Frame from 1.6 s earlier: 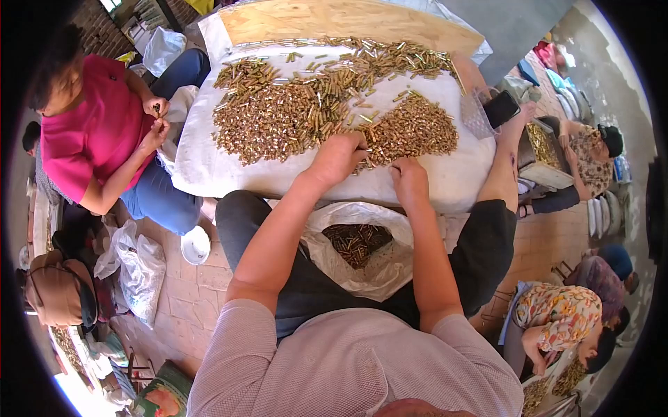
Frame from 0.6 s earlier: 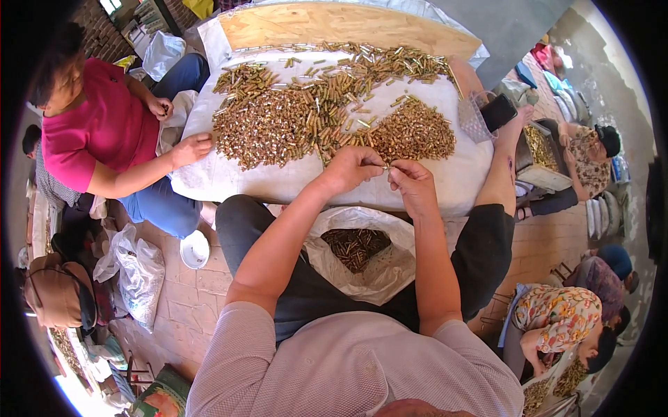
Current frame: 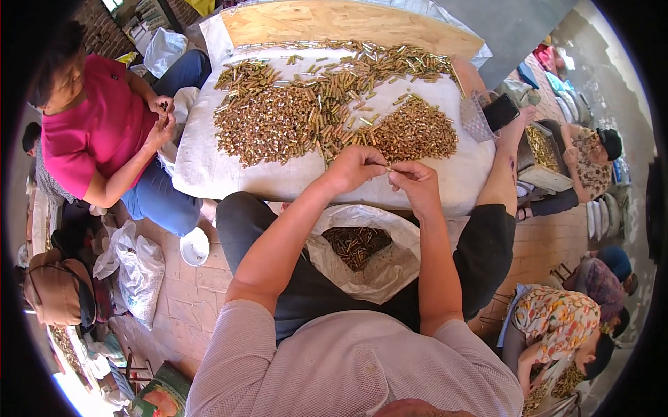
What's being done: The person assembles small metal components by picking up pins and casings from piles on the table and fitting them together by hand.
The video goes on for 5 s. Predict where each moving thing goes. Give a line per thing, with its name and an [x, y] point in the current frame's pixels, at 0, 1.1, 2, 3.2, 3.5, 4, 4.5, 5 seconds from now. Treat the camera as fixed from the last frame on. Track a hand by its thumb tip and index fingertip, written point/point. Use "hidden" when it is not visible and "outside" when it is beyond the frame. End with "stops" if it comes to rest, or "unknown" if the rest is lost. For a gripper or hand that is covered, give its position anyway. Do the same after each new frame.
left hand: [383, 171]/[384, 169] [392, 172]/[394, 172] [353, 168]/[356, 165] [383, 163]/[385, 161] [386, 166]/[387, 165] [392, 167]/[393, 169] [388, 166]/[390, 167] [341, 165]/[341, 161]
right hand: [392, 174]/[393, 167] [401, 171]/[401, 172] [388, 171]/[388, 166] [399, 162]/[396, 162] [401, 164]/[398, 165] [406, 164]/[400, 168] [408, 167]/[403, 166] [394, 184]/[394, 183]

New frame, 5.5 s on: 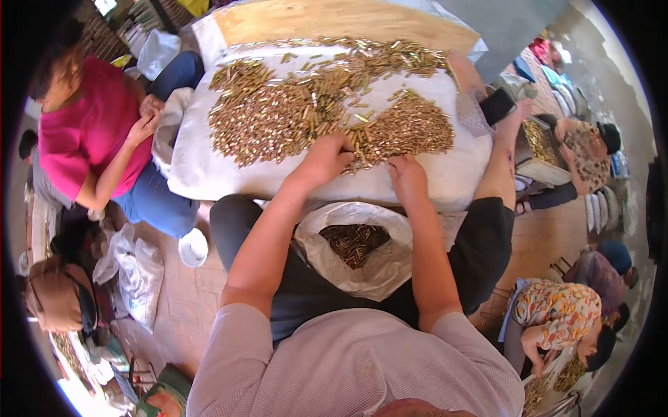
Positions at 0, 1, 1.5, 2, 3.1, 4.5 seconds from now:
small brass casing: hidden [354, 160] [369, 161] [374, 163] [374, 172] hidden
left hand: [348, 158]/[344, 154] [349, 150]/[348, 151] [362, 152]/[361, 151] [367, 154]/[365, 155] [368, 158]/[367, 157] [343, 157]/[344, 151]
right hand: [392, 168]/[393, 165] [378, 170]/[378, 166] [380, 167]/[380, 162] [383, 167]/[382, 164] [390, 173]/[387, 172] [363, 175]/[362, 173]

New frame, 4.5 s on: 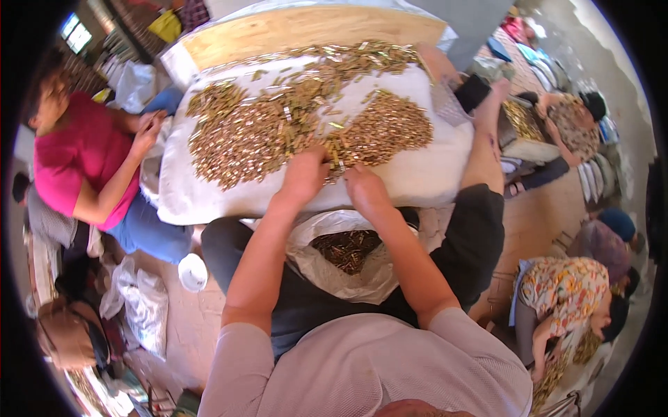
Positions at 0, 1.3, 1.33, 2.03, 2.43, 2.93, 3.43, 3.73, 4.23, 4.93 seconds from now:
small brass casing: hidden [350, 165] [349, 165] [360, 165] [360, 166] [364, 171] [367, 170] [368, 169] hidden hidden
left hand: [327, 166]/[327, 159] [343, 165]/[347, 161] [343, 165]/[347, 161] [350, 167]/[352, 165] [353, 167]/[355, 166] [356, 172]/[359, 171] [360, 170]/[361, 170] [359, 169]/[361, 169] [327, 165]/[326, 159] [328, 169]/[326, 166]
right hand: [350, 180]/[349, 179] [363, 162]/[359, 162] [363, 162]/[358, 162] [371, 162]/[367, 161] [372, 162]/[369, 161] [374, 166]/[368, 166] [375, 165]/[370, 166] [375, 165]/[372, 165] [356, 179]/[356, 176] [368, 172]/[366, 165]

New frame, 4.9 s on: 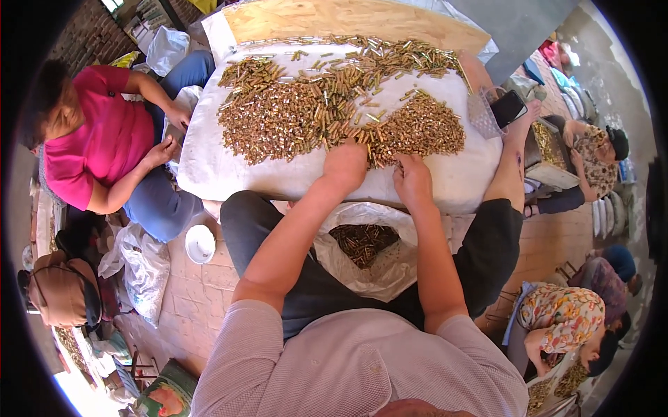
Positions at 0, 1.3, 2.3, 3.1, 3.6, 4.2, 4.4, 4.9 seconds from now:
left hand: [360, 160]/[359, 157] [385, 163]/[384, 162] [386, 163]/[386, 162] [397, 165]/[398, 165] [389, 158]/[391, 155] [370, 160]/[370, 158] [371, 157]/[371, 153] [382, 158]/[384, 156]
right hand: [398, 170]/[397, 162] [403, 159]/[399, 157] [400, 162]/[396, 159] [409, 163]/[406, 166] [412, 166]/[410, 168] [391, 165]/[391, 155] [392, 165]/[392, 158] [403, 163]/[401, 156]

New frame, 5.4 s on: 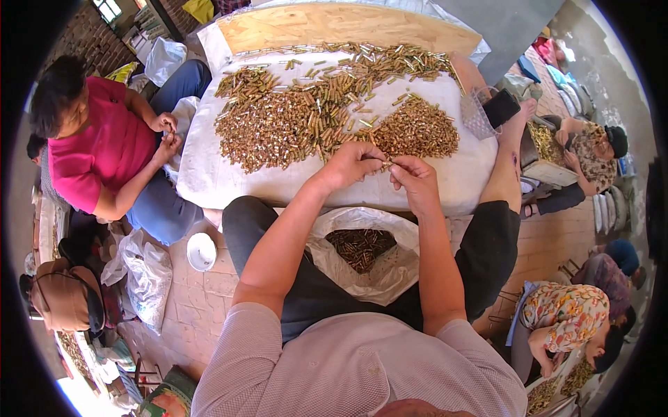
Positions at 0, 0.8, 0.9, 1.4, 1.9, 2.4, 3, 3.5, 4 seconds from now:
small brass casing: hidden hidden hidden hidden hidden [378, 154] [390, 163] [391, 166] [396, 169]
left hand: [379, 165]/[382, 162] [390, 168]/[393, 169] [388, 167]/[391, 168] [371, 172]/[373, 170] [375, 161]/[373, 157] [374, 147]/[376, 142] [384, 155]/[384, 154] [385, 156]/[384, 156] [388, 160]/[387, 160]

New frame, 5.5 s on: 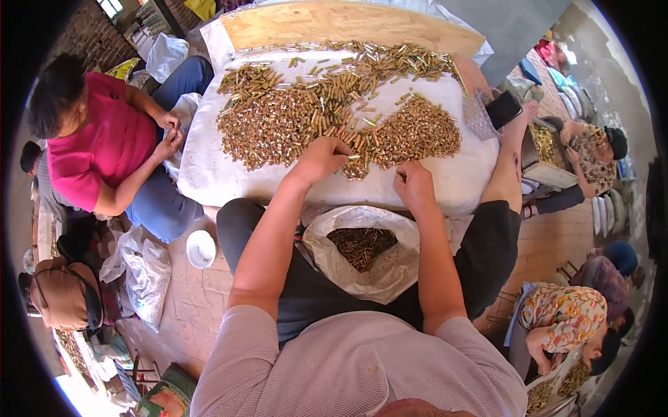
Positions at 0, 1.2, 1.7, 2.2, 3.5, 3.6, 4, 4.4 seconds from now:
small brass casing: [353, 157] [382, 169] [390, 172] [393, 171] hidden hidden hidden hidden
small brass casing: hidden hidden hidden hidden [355, 157] [357, 158] [375, 166] [377, 168]
left hand: [344, 161]/[347, 155] [375, 169]/[378, 167] [382, 172]/[385, 170] [384, 171]/[387, 169] [348, 163]/[351, 157] [351, 164]/[355, 158] [369, 170]/[374, 166] [370, 171]/[375, 168]
right hand: [400, 173]/[399, 169] [393, 169]/[391, 167] [401, 167]/[398, 169] [402, 168]/[398, 168] [390, 175]/[389, 169] [390, 176]/[389, 170] [386, 169]/[384, 165] [386, 171]/[384, 167]

